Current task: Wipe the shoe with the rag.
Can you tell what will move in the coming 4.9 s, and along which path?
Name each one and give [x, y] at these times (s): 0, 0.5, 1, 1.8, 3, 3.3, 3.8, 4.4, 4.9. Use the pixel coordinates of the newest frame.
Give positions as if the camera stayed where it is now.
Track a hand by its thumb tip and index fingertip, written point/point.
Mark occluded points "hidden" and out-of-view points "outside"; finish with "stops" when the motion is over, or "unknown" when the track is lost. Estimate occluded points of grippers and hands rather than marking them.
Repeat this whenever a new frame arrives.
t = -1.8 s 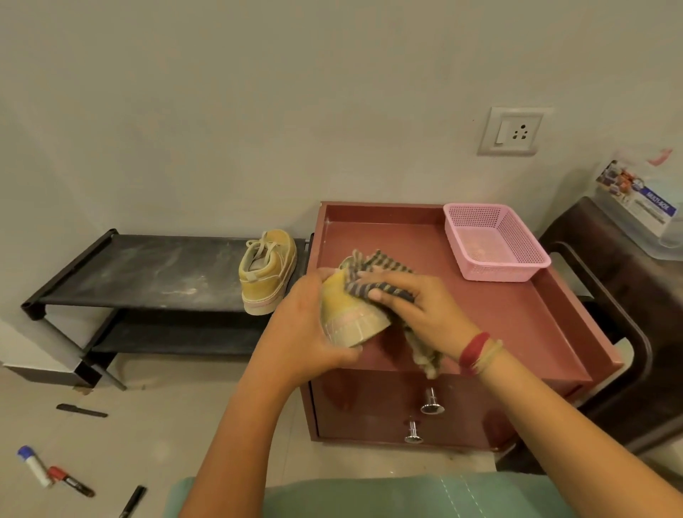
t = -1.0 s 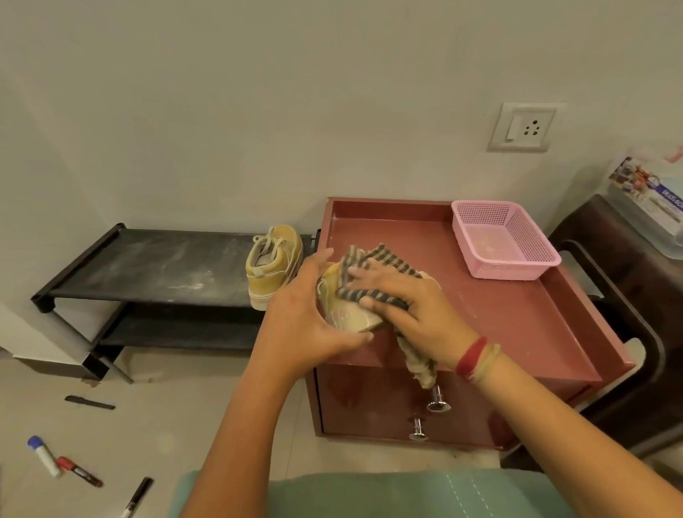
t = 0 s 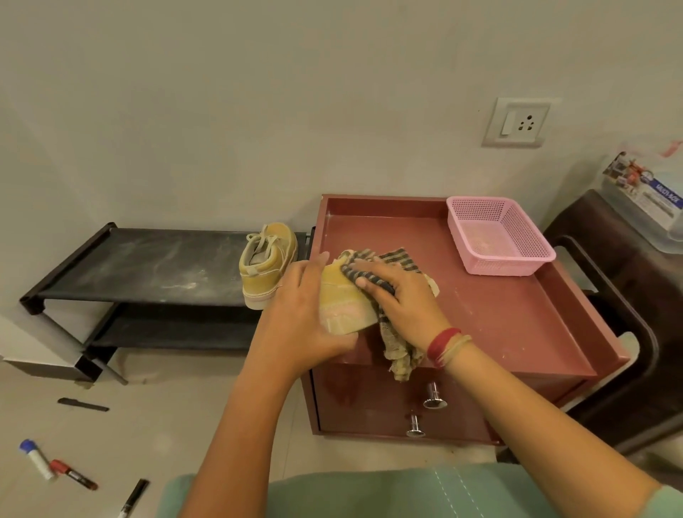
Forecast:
striped rag: [391, 297] [400, 295] [397, 299] [391, 303] [380, 302] [408, 306] [401, 311] [403, 314] [395, 307]
left hand: [359, 332]/[331, 248] [363, 336]/[329, 256] [357, 338]/[331, 255] [339, 349]/[338, 268] [340, 343]/[341, 266] [348, 345]/[343, 271] [351, 340]/[343, 278] [353, 337]/[344, 276] [350, 351]/[339, 268]
right hand: [357, 277]/[347, 263] [374, 292]/[362, 271] [371, 294]/[359, 275] [367, 286]/[357, 264] [360, 300]/[337, 273] [392, 307]/[370, 274] [412, 316]/[382, 276] [410, 316]/[387, 279] [383, 308]/[356, 283]

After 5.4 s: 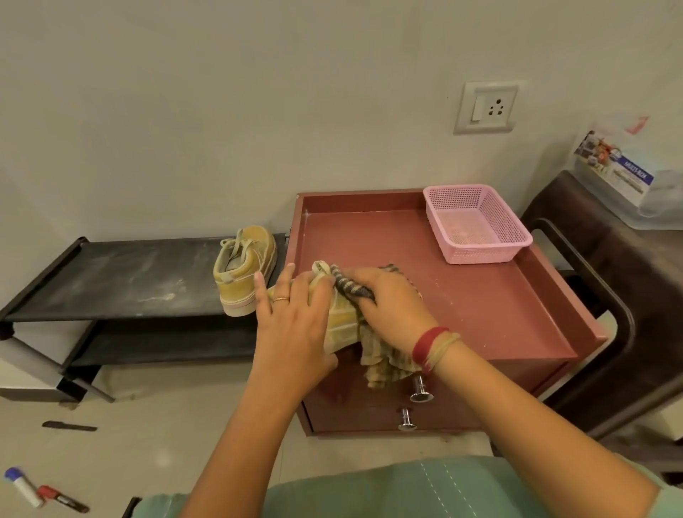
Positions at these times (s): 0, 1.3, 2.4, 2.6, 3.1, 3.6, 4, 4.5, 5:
yellow sneaker: [338, 312] [335, 306] [335, 302] [330, 304] [330, 305] [322, 306] [326, 322] [322, 312] [324, 314]
striped rag: [375, 316] [376, 310] [393, 309] [372, 313] [377, 315] [385, 333] [383, 330] [370, 319] [376, 322]
left hand: [323, 360]/[324, 289] [342, 333]/[325, 274] [336, 333]/[322, 283] [336, 331]/[322, 278] [332, 332]/[331, 280] [306, 344]/[308, 274] [299, 356]/[308, 293] [309, 349]/[309, 285] [308, 353]/[311, 289]
right hand: [355, 289]/[333, 278] [377, 331]/[335, 301] [385, 320]/[358, 284] [377, 329]/[346, 292] [370, 344]/[338, 311] [389, 310]/[368, 277] [373, 311]/[355, 284] [348, 331]/[321, 292] [360, 313]/[341, 278]

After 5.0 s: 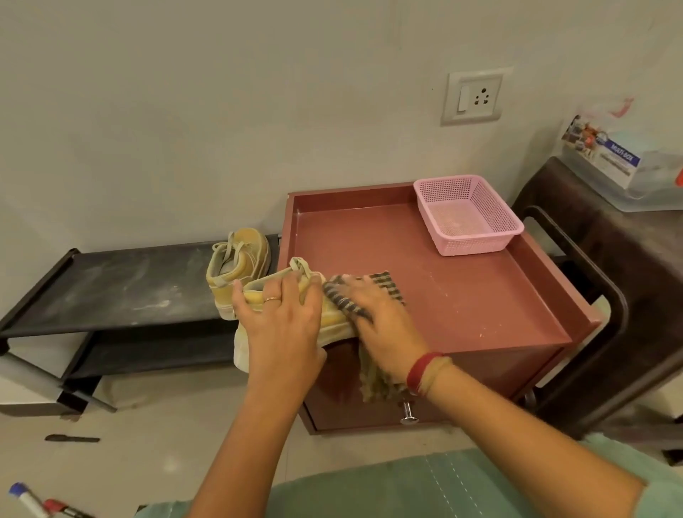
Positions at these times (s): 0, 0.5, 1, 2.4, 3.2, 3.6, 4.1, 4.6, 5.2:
yellow sneaker: [318, 313] [318, 311] [314, 309] [318, 299] [311, 301] [315, 299] stops
striped rag: [370, 318] [377, 321] [359, 314] [374, 305] [405, 310] [400, 329] [397, 322] [397, 315] [401, 320]
left hand: [304, 352]/[304, 289] [301, 350]/[307, 284] [288, 359]/[294, 285] [301, 351]/[305, 271] [292, 345]/[294, 266] [341, 337]/[301, 256] [325, 343]/[319, 283] [325, 345]/[319, 288] [327, 346]/[322, 288]
right hand: [354, 310]/[333, 275] [365, 294]/[351, 272] [337, 269]/[330, 278] [364, 317]/[331, 289] [386, 315]/[360, 284] [389, 304]/[373, 276] [394, 318]/[367, 288] [386, 320]/[360, 296] [397, 327]/[369, 290]

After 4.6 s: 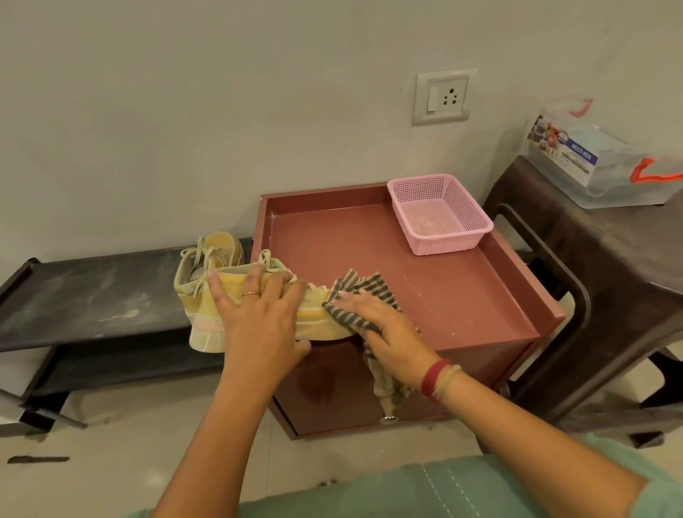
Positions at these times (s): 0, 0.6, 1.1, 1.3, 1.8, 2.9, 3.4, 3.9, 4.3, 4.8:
yellow sneaker: [286, 308] [287, 310] [290, 311] [290, 316] [291, 318] [285, 318] [285, 323] [274, 328] [280, 331] [286, 336]
striped rag: [369, 318] [373, 323] [395, 334] [384, 341] [384, 337] [373, 323] [374, 325] [363, 322] [375, 321] [377, 322]
left hand: [297, 352]/[289, 294] [299, 353]/[292, 294] [309, 351]/[278, 272] [306, 347]/[271, 274] [296, 351]/[274, 295] [293, 307]/[282, 304] [281, 305]/[285, 302] [289, 319]/[234, 283] [234, 304]/[242, 320] [243, 309]/[227, 314]
right hand: [359, 324]/[332, 300] [370, 330]/[341, 294] [377, 299]/[365, 277] [368, 318]/[357, 291] [362, 303]/[349, 288] [361, 313]/[332, 291] [370, 299]/[336, 286] [346, 328]/[319, 301] [354, 324]/[326, 300] [378, 318]/[337, 294]

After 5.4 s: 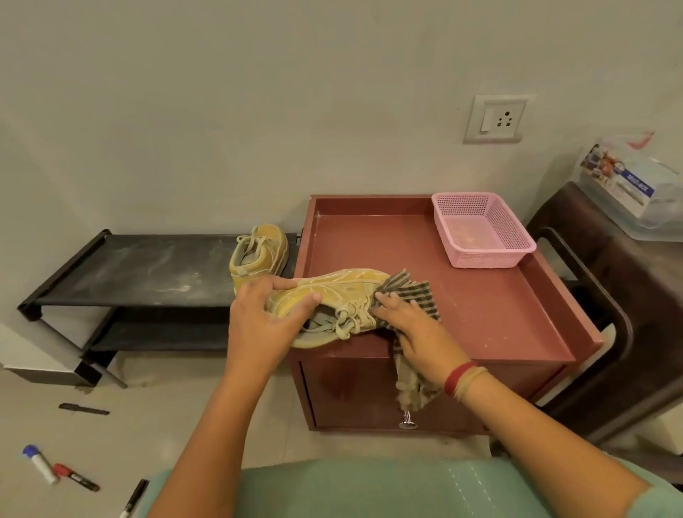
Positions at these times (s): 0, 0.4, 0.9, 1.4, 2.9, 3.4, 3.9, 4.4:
yellow sneaker: [329, 305] [329, 301] [332, 300] [335, 301] [365, 267] [368, 269] [365, 269] [338, 277]
striped rag: [409, 320] [411, 328] [412, 318] [430, 305] [402, 283] [412, 286] [402, 283] [385, 290]
left hand: [318, 296]/[297, 286] [319, 291]/[298, 281] [321, 296]/[298, 280] [320, 299]/[297, 282] [395, 294]/[355, 233] [396, 295]/[355, 237] [388, 291]/[352, 235] [353, 293]/[311, 251]
right hand: [405, 326]/[370, 302] [418, 313]/[385, 282] [410, 307]/[382, 274] [436, 270]/[436, 253] [392, 270]/[374, 251] [393, 252]/[380, 239] [393, 261]/[372, 244] [370, 278]/[355, 256]

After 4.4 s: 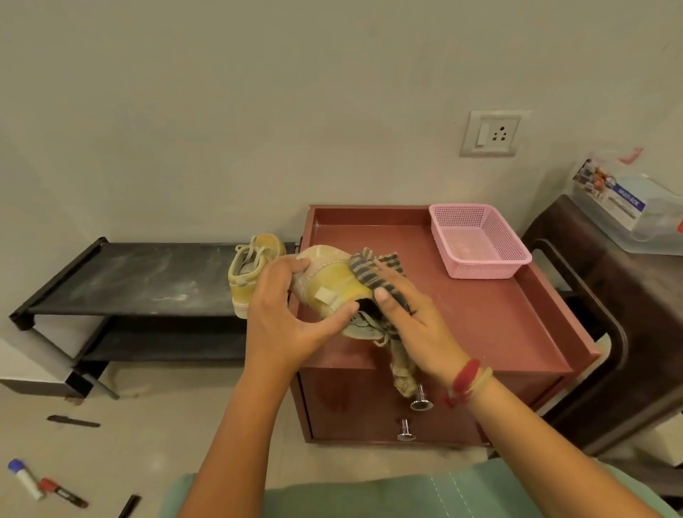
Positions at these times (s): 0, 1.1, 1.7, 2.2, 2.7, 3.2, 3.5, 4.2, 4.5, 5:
yellow sneaker: [339, 288] [333, 303] [334, 309] [335, 311] [339, 313] [331, 309] [330, 304] [330, 306] [331, 305] [325, 311]
striped rag: [386, 301] [351, 311] [360, 313] [359, 312] [358, 313] [360, 311] [368, 314] [364, 325] [371, 327] [349, 308]
left hand: [355, 304]/[313, 262] [326, 310]/[299, 268] [341, 321]/[315, 277] [337, 325]/[313, 287] [335, 337]/[310, 304] [325, 326]/[301, 295] [337, 324]/[311, 278] [329, 315]/[311, 278] [328, 313]/[310, 276] [326, 321]/[291, 261]
right hand: [372, 289]/[357, 267] [337, 314]/[325, 286] [343, 298]/[333, 280] [343, 305]/[330, 285] [337, 310]/[327, 292] [341, 305]/[330, 284] [353, 298]/[344, 279] [349, 315]/[341, 290] [357, 299]/[357, 280] [336, 293]/[324, 272]

